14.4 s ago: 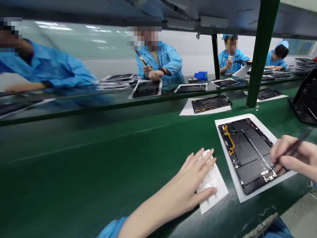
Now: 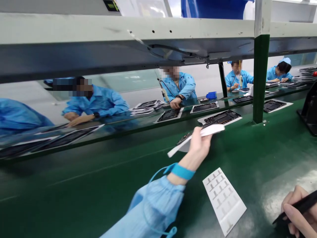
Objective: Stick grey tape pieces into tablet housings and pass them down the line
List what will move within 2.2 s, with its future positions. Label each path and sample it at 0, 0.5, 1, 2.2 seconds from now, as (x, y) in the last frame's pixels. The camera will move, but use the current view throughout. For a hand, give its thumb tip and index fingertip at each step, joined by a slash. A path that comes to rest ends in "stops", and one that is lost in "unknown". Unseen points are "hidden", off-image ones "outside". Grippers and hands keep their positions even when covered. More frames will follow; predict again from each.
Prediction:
black tablet housing on white paper: (194, 136) (245, 148) (248, 154) (248, 154)
black tweezers: hidden hidden (296, 179) (233, 193)
left hand: (199, 118)/(202, 120) (260, 150)/(272, 154) (235, 215)/(233, 182) (221, 237)/(232, 183)

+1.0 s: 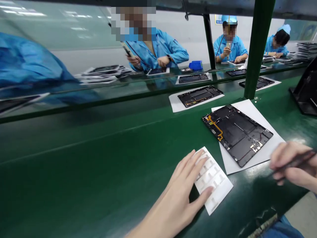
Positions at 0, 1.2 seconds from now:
white sheet of grey tape pieces: (212, 180) (191, 171)
black tweezers: (295, 162) (218, 175)
left hand: (219, 192)/(219, 161) (204, 213)/(218, 163)
right hand: (277, 176)/(276, 178) (207, 186)/(217, 189)

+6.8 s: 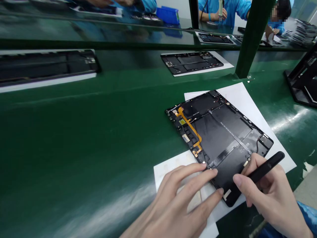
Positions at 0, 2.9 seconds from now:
left hand: (193, 198)/(222, 193) (194, 157)/(215, 146)
right hand: (231, 175)/(246, 192) (242, 169)/(244, 177)

